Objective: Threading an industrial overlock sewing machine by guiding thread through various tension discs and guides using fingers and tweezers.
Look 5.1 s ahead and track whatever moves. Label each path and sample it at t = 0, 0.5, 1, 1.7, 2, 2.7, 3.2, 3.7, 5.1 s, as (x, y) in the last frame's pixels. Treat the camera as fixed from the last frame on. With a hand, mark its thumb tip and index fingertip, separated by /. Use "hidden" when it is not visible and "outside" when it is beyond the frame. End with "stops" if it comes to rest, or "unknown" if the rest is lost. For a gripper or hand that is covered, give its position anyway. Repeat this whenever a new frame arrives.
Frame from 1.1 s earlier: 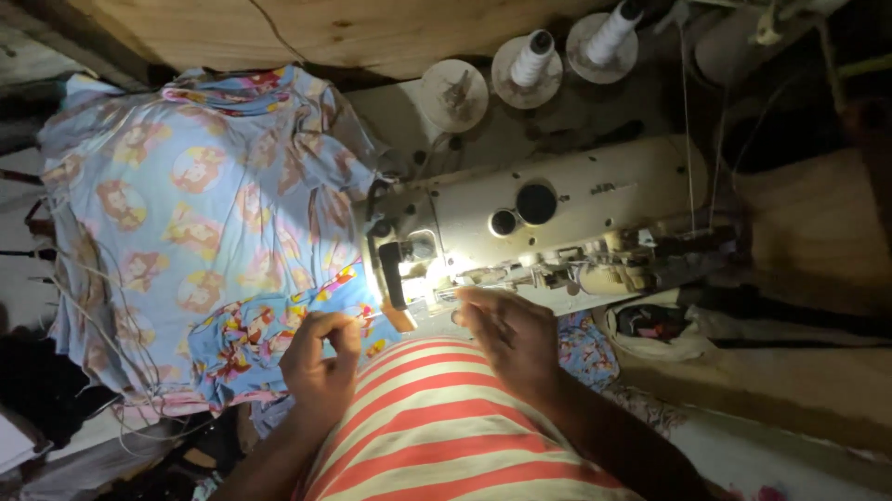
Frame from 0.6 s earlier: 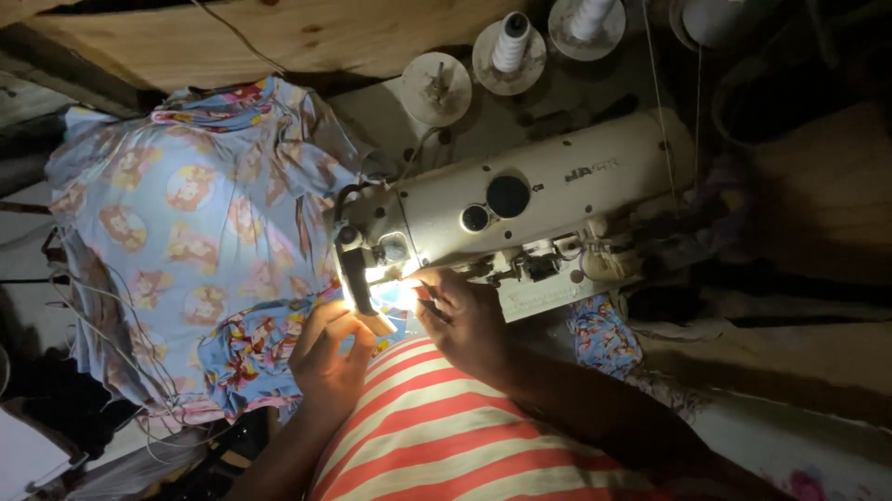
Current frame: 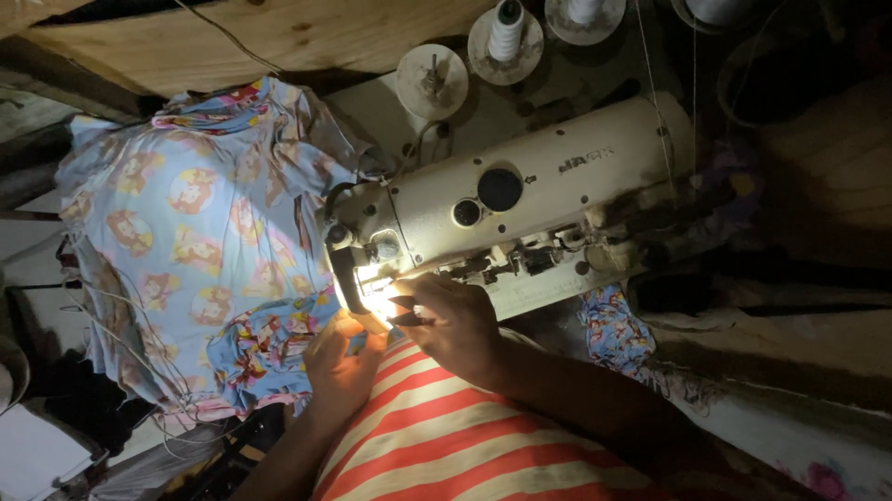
small black thread snips: (413, 312) (412, 299) (454, 311) (446, 301) (425, 294) (456, 282) (384, 283) (381, 280) (432, 261)
white sewing thread: (385, 309) (380, 302) (398, 305) (402, 302) (392, 294) (387, 286) (357, 293) (360, 294) (370, 284)
left hand: (374, 328)/(367, 340) (382, 330)/(368, 337) (343, 322)/(343, 351) (363, 320)/(353, 329) (368, 318)/(367, 328) (326, 284)/(329, 272) (337, 293)/(337, 291) (350, 306)/(343, 307) (359, 303)/(359, 302)
right hand: (394, 314)/(393, 290) (393, 302)/(387, 275) (447, 312)/(435, 291) (436, 299)/(436, 315) (411, 302)/(420, 313) (433, 273)/(434, 283) (385, 296)/(392, 290) (374, 287)/(387, 289) (410, 270)/(403, 274)

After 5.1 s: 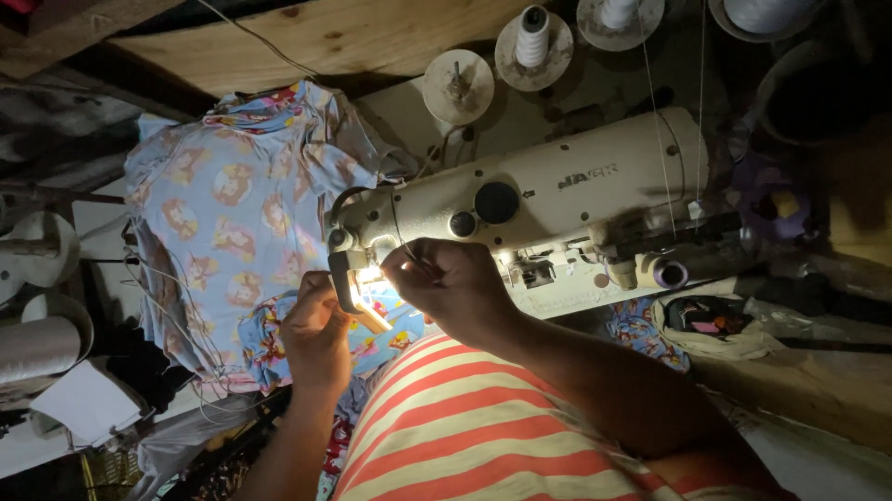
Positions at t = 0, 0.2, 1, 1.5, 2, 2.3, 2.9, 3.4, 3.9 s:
small black thread snips: (421, 266) (427, 273) (438, 274) (440, 274) (433, 269) (425, 281) (411, 281) (378, 287) (376, 293)
left hand: (356, 299)/(357, 298) (344, 300)/(350, 298) (348, 290)/(357, 283) (333, 290)/(345, 281) (325, 295)/(321, 278) (347, 308)/(346, 290) (351, 293)/(351, 293) (334, 290)/(332, 281) (339, 290)/(338, 281)
right hand: (399, 273)/(393, 276) (400, 273)/(392, 269) (408, 271)/(404, 264) (407, 268)/(399, 258) (392, 274)/(384, 259) (381, 296)/(382, 272) (367, 289)/(380, 298) (370, 285)/(372, 279) (383, 290)/(380, 289)

